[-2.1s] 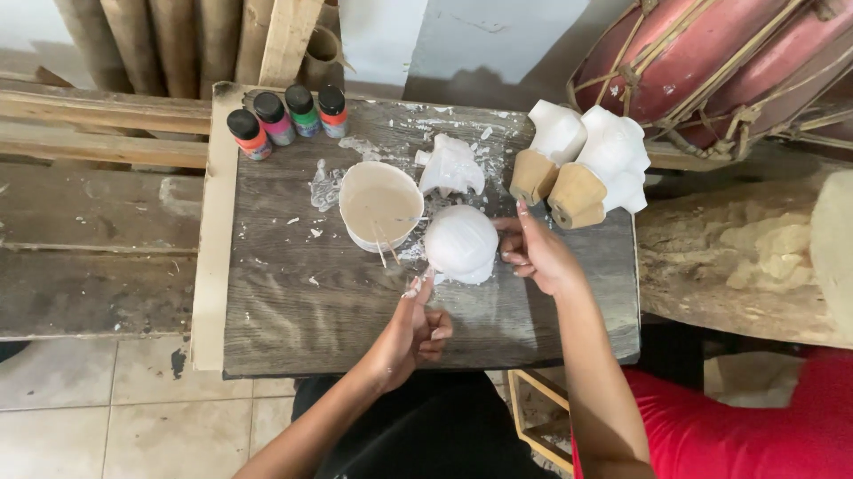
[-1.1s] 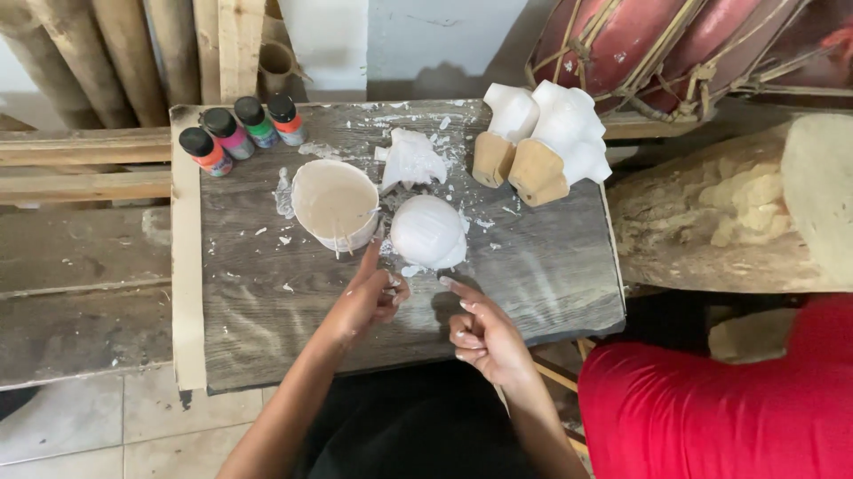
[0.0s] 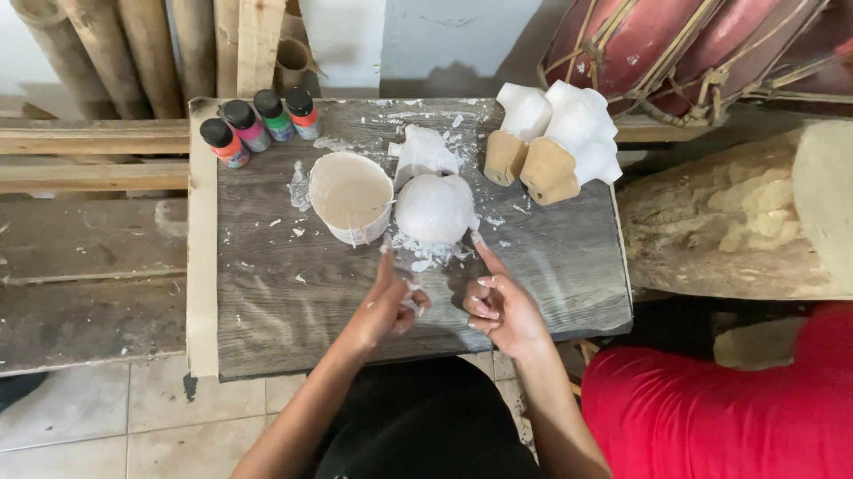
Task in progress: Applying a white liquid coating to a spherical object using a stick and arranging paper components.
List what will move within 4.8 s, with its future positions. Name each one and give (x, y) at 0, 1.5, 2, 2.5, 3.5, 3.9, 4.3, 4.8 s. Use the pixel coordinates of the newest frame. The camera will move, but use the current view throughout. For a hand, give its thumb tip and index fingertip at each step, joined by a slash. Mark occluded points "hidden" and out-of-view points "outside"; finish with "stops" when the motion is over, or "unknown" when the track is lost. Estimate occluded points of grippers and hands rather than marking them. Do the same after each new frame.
thin blue and white brush stick: (380, 205) (380, 205) hidden hidden (351, 179) (349, 182) (365, 176) (372, 203)
pair of thin wooden sticks: (356, 233) (356, 233) (356, 233) (356, 233) (341, 229) (314, 210) (309, 196) (314, 202)
left hand: (414, 281)/(394, 246) (438, 297)/(411, 250) (417, 299)/(397, 249) (348, 296)/(350, 267) (357, 224)/(342, 208) (326, 208)/(315, 200) (313, 199)/(312, 193) (321, 207)/(317, 199)
right hand: (482, 283)/(478, 239) (480, 266)/(473, 225) (487, 284)/(482, 239) (441, 262)/(441, 224) (351, 167)/(353, 168) (347, 173)/(344, 170) (363, 163)/(362, 165) (371, 185)/(365, 187)

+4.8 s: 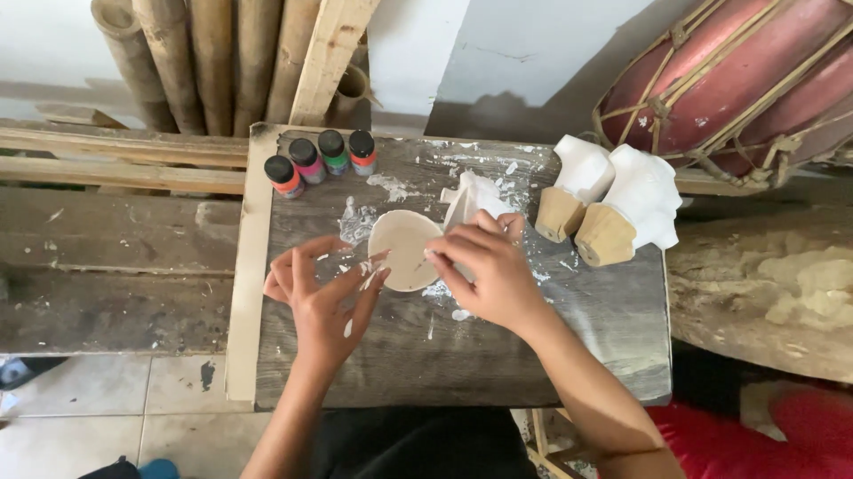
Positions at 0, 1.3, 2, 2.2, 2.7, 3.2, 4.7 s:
white cup of coating liquid: (405, 250) (405, 250) (405, 250) (405, 250) (405, 250) (405, 250) (443, 306)
thin blue and white brush stick: (424, 261) (543, 335) (523, 341) (524, 344) (549, 339) (550, 343) (476, 312)
pair of thin wooden sticks: (373, 266) (374, 267) (374, 267) (374, 267) (374, 267) (374, 267) (451, 388)
left hand: (380, 274)/(378, 267) (385, 315)/(358, 274) (382, 312)/(358, 279) (384, 313)/(359, 279) (385, 313)/(359, 283) (399, 317)/(354, 275) (433, 304)/(386, 328)
right hand: (431, 255)/(425, 256) (592, 361)/(581, 354) (557, 378)/(549, 366) (558, 378)/(550, 369) (587, 379)/(578, 367) (598, 387)/(585, 373) (500, 331)/(488, 325)

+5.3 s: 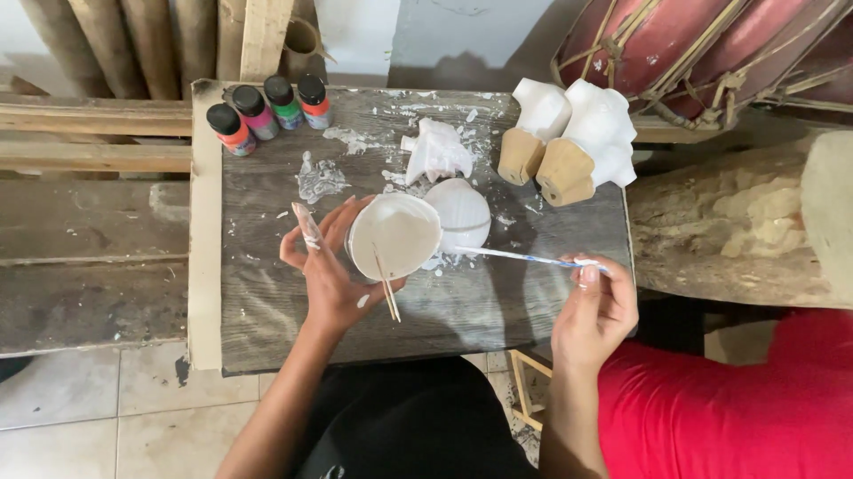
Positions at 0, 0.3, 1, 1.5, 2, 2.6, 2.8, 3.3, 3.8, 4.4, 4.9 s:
white cup of coating liquid: (393, 237) (388, 233) (379, 230) stops
thin blue and white brush stick: (528, 258) (509, 259) (479, 274) (468, 276) (466, 278) (469, 279) (474, 273) (483, 273) (497, 278) (490, 276) (479, 277)
pair of thin wooden sticks: (386, 285) (379, 280) (371, 273) stops
left hand: (409, 272)/(298, 208) (405, 267)/(309, 204) (400, 272)/(323, 206) (404, 269)/(319, 205) (404, 270)/(335, 206) (404, 275)/(339, 209) (402, 275)/(339, 209) (401, 265)/(306, 219) (403, 268)/(304, 226) (397, 262)/(297, 231) (400, 264)/(302, 223)
right hand: (591, 268)/(588, 265) (560, 267)/(552, 264) (519, 295)/(500, 295) (504, 302)/(485, 302) (498, 311)/(480, 310) (505, 312)/(484, 311) (507, 302)/(484, 302) (524, 304)/(504, 303) (548, 309)/(532, 312) (534, 306)/(515, 308) (517, 301)/(496, 301)

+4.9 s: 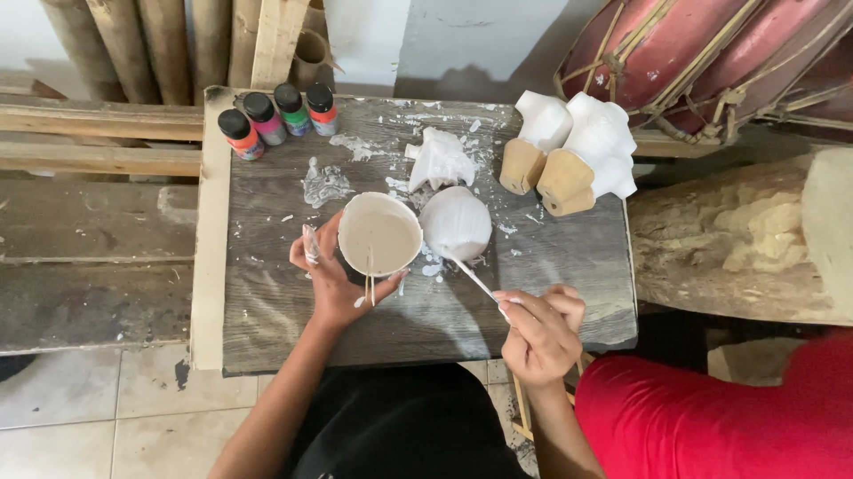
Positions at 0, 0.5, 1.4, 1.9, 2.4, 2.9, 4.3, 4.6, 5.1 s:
white cup of coating liquid: (380, 234) (380, 240) (378, 240) (408, 231) (382, 229) stops
thin blue and white brush stick: (478, 282) (462, 270) (421, 248) (530, 259) (519, 272) (507, 285) (465, 285) stops
pair of thin wooden sticks: (371, 277) (372, 284) (386, 304) (397, 282) (372, 271) (364, 269) (370, 267) stops
left hand: (401, 269)/(306, 226) (397, 269)/(318, 215) (388, 269)/(340, 201) (416, 267)/(323, 197) (403, 267)/(338, 213) (402, 265)/(332, 224) (404, 267)/(315, 222) stops
right hand: (515, 307)/(495, 307) (497, 286)/(481, 287) (453, 251)/(435, 247) (606, 263)/(603, 262) (588, 293)/(583, 291) (538, 304)/(529, 297) (476, 317)/(466, 318) (466, 313)/(461, 325) (477, 330)/(459, 332)

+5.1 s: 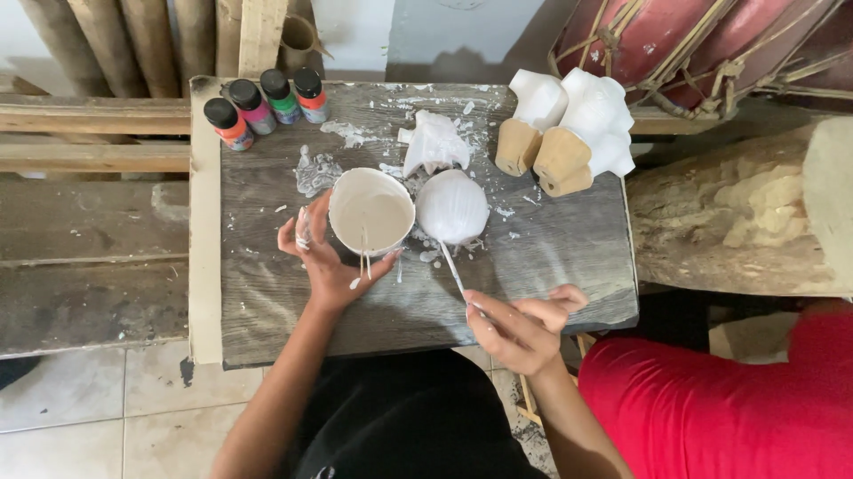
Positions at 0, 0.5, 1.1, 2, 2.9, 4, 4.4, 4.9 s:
thin blue and white brush stick: (454, 271) (445, 268) (448, 265) (444, 258) (439, 255) (467, 258) (491, 261) (486, 267)
left hand: (398, 250)/(307, 214) (403, 253)/(330, 215) (398, 247)/(333, 216) stops
right hand: (472, 312)/(454, 315) (450, 293)/(443, 302) (458, 288)/(446, 300) (466, 296)/(453, 287) (467, 292)/(454, 282) (509, 265)/(490, 267) (530, 278)/(516, 274) (514, 278)/(500, 282)

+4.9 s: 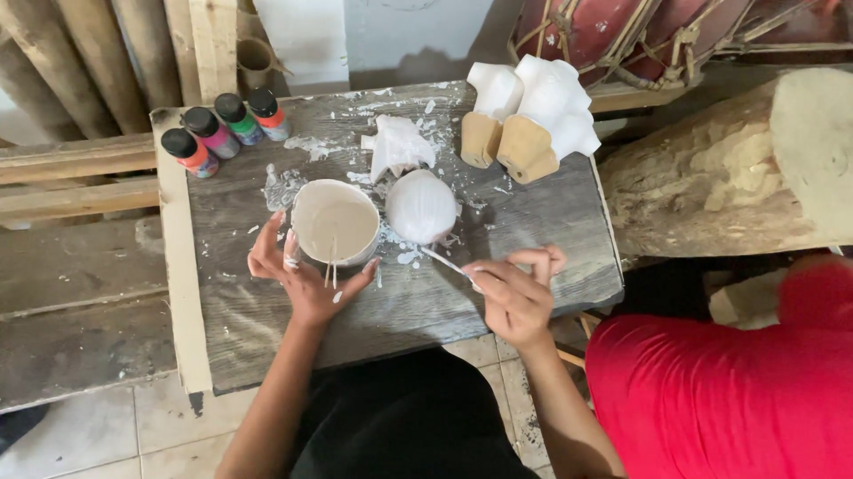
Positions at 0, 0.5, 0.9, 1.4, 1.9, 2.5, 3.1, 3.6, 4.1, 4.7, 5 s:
thin blue and white brush stick: (446, 263) (484, 259) (497, 240) (349, 197) hidden hidden hidden hidden hidden (368, 196) (470, 185)
pair of thin wooden sticks: (332, 265) (332, 265) (332, 267) (335, 273) (336, 281) (334, 285) (335, 278) (336, 274) (333, 272) stops
left hand: (377, 261)/(298, 232) (378, 256)/(297, 232) (379, 263)/(275, 221) (371, 257)/(285, 215) (371, 255)/(298, 218) (367, 255)/(288, 222) (367, 264)/(298, 215) (370, 261)/(296, 214) (367, 262)/(294, 218) (370, 270)/(256, 223) (371, 268)/(262, 222)
right hand: (475, 272)/(462, 277) (527, 274)/(510, 271) (550, 255)/(535, 251) (372, 192)/(351, 200) (348, 190)/(356, 201) (346, 191)/(357, 204) (335, 197)/(335, 200) (350, 209)/(359, 215) (348, 211)/(364, 218) (407, 167)/(398, 172) (532, 165)/(522, 166)

